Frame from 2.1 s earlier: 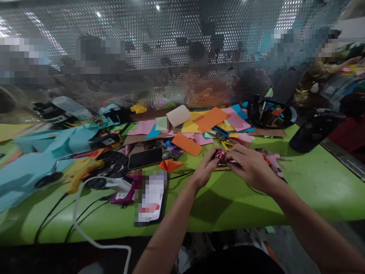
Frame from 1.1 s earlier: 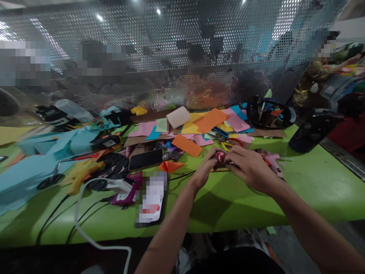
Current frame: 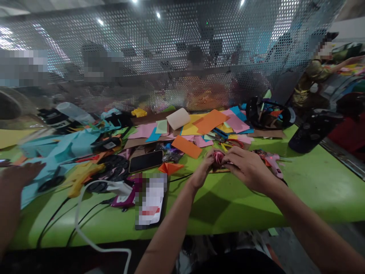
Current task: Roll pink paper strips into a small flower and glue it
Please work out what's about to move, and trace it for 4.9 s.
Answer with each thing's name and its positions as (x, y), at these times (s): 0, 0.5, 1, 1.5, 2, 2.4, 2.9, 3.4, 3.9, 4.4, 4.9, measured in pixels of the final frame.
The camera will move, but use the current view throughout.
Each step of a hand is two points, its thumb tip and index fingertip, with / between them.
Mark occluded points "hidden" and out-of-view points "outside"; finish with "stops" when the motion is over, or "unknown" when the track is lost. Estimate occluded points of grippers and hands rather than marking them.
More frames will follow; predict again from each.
left hand: (217, 156)/(222, 156) (216, 155)/(222, 157) (216, 155)/(222, 156) (217, 157)/(222, 156) (216, 157)/(222, 156) (216, 157)/(221, 156) (217, 158)/(222, 156) (218, 156)/(222, 157) (214, 154)/(219, 157) (222, 166)/(217, 157) (222, 165)/(216, 156)
right hand: (225, 165)/(223, 166) (226, 165)/(222, 165) (227, 164)/(225, 164) (225, 163)/(223, 163) (226, 162)/(224, 163) (226, 161)/(224, 163) (226, 161)/(225, 163) (226, 161)/(226, 164) (229, 162)/(225, 159) (232, 163)/(229, 154) (237, 163)/(233, 154)

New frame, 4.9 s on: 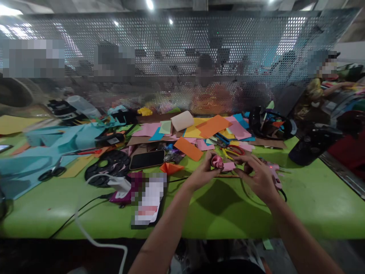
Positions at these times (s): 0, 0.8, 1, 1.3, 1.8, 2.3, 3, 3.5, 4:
rolled pink paper flower: (217, 162) (209, 152) (211, 155) (219, 164) (225, 172) (228, 174) (225, 169) (224, 168) (221, 166)
left hand: (222, 170)/(218, 160) (215, 161)/(210, 152) (218, 164)/(212, 154) (223, 170)/(218, 161) (229, 179)/(227, 170) (228, 181)/(228, 172) (227, 179)/(229, 166) (224, 178)/(228, 166) (221, 176)/(226, 165)
right hand: (238, 169)/(234, 160) (238, 170)/(235, 163) (239, 171)/(235, 163) (241, 170)/(236, 163) (244, 170)/(236, 165) (241, 172)/(231, 169) (243, 167)/(237, 160) stops

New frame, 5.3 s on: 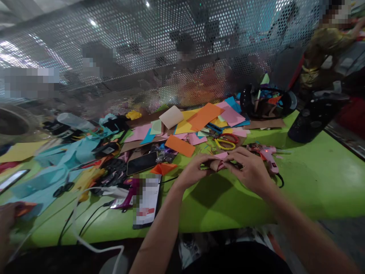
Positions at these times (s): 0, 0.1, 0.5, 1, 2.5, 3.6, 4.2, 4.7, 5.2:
rolled pink paper flower: (215, 164) (215, 166) (218, 169) (213, 158) (199, 149) (199, 148) (201, 157) (201, 155) (203, 152)
left hand: (214, 171)/(219, 160) (211, 172)/(220, 161) (207, 175)/(222, 163) (213, 168)/(213, 155) (206, 158)/(200, 151) (205, 154)/(201, 148) (209, 160)/(207, 153) (209, 159)/(207, 152) (210, 158)/(205, 150)
right hand: (227, 162)/(225, 164) (227, 163)/(226, 164) (228, 166)/(226, 167) (232, 156)/(227, 151) (228, 161)/(224, 157) stops

